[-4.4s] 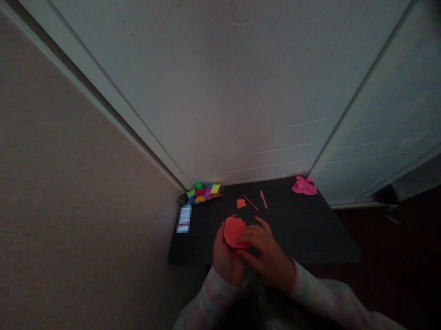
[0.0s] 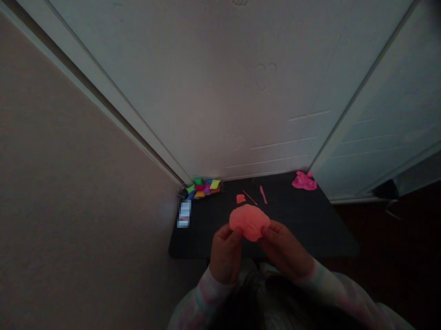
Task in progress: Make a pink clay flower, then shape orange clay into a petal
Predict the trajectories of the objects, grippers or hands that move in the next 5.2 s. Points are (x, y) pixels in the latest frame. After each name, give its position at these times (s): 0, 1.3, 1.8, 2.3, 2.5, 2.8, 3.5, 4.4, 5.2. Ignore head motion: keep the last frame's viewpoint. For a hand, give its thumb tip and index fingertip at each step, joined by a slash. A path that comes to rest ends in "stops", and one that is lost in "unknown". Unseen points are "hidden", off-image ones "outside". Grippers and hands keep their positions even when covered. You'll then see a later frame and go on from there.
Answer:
left hand: (241, 229)/(245, 220) (241, 226)/(247, 217) (244, 229)/(251, 220) (247, 233)/(253, 221) (247, 231)/(252, 223) (248, 230)/(249, 220) (246, 230)/(249, 222) (253, 234)/(253, 227) (251, 234)/(250, 226)
right hand: (261, 229)/(250, 222) (261, 226)/(251, 218) (264, 222)/(252, 217) (261, 223)/(250, 216) (261, 223)/(249, 217) (256, 224)/(245, 217) (256, 223)/(243, 216) (259, 219)/(246, 211) (257, 225)/(245, 218)

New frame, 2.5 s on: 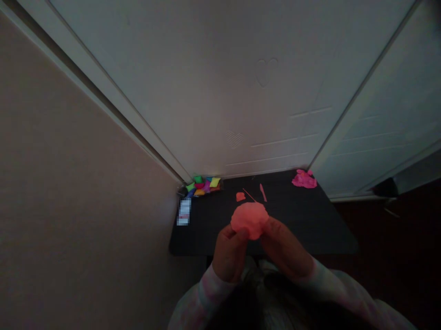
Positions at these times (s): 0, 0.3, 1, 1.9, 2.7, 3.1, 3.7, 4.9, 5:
large flattened orange clay piece: (249, 220) (248, 219) (247, 221) (248, 220) (249, 222) (248, 223) (250, 224) (252, 239) (251, 241)
left hand: (247, 229)/(252, 221) (247, 228)/(249, 218) (246, 229)/(249, 220) (253, 232)/(253, 225) (251, 232)/(250, 225) (251, 237)/(249, 224) (239, 228)/(248, 225) (243, 240)/(247, 240) (243, 241)/(249, 243)
right hand: (261, 222)/(249, 215) (256, 222)/(245, 216) (256, 222)/(243, 215) (260, 217)/(246, 210) (257, 223)/(245, 217) (255, 227)/(242, 221) (256, 235)/(244, 227) (262, 236)/(258, 240) (262, 239)/(259, 246)

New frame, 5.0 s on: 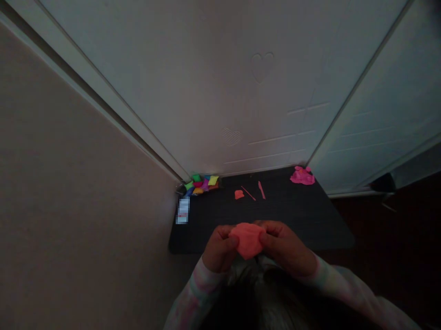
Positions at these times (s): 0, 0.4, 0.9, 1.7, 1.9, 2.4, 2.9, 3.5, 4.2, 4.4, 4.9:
large flattened orange clay piece: (247, 239) (250, 242) (251, 245) (249, 243) (250, 243) (235, 232) (232, 235) (243, 244) stops
left hand: (240, 240)/(246, 241) (244, 245)/(251, 243) (244, 243)/(247, 251) (245, 241)/(245, 242) (246, 244)/(244, 245) (230, 212)/(241, 214) (228, 214)/(235, 214) (240, 220)/(252, 226) (238, 219)/(249, 221) stops
right hand: (259, 236)/(256, 243) (258, 243)/(251, 243) (257, 244)/(255, 244) (255, 236)/(258, 246) (250, 248)/(250, 246) (238, 252)/(233, 247) (259, 233)/(253, 235) (244, 230)/(241, 227) (246, 227)/(243, 226) (244, 229)/(242, 220) (247, 228)/(242, 217)

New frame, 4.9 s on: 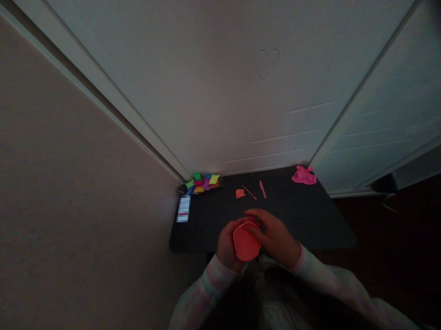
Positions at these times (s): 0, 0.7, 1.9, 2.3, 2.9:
large flattened orange clay piece: (247, 241) (247, 234) (247, 235) (246, 229) (242, 229)
left hand: (243, 219)/(251, 219) (234, 216)/(244, 213) (241, 215)/(249, 218) (234, 213)/(245, 212) (248, 222)/(242, 214)
right hand: (249, 226)/(244, 216) (248, 221)/(251, 213) (248, 223)/(243, 218) (251, 217)/(251, 219) (248, 222)/(250, 220)

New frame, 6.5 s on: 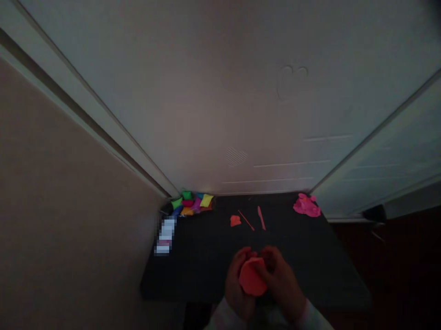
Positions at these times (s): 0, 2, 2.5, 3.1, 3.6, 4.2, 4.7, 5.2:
large flattened orange clay piece: (253, 277) (248, 316) (242, 314) (241, 302) (263, 305) (260, 311) outside outside
left hand: (255, 268)/(248, 253) (252, 313)/(240, 289) unknown
right hand: (255, 262)/(259, 257) (252, 291)/(241, 284) (252, 297)/(250, 293) (254, 293)/(250, 277) (264, 300)/(260, 293) (269, 304)/(265, 295) outside outside

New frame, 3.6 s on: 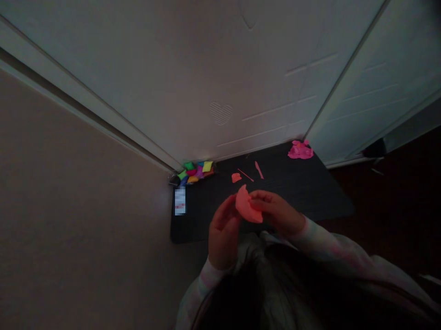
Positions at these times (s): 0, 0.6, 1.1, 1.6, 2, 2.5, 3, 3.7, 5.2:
large flattened orange clay piece: (247, 205) (245, 208) (238, 236) (251, 256) (259, 267) (256, 260) (253, 243) (252, 240) (253, 233)
left hand: (236, 219)/(231, 199) (222, 221)/(230, 202) (233, 234)/(229, 218) (237, 247)/(240, 235) (240, 257)/(243, 242) (249, 266)/(241, 238) (244, 247)/(240, 230) (241, 242)/(237, 226) (237, 236)/(245, 217)
right hand: (249, 203)/(247, 202) (252, 204)/(251, 202) (254, 241)/(244, 217) (257, 244)/(248, 233) (261, 246)/(247, 232) (262, 247)/(250, 237) (260, 235)/(255, 233) (255, 235)/(252, 228) (255, 227)/(247, 219)

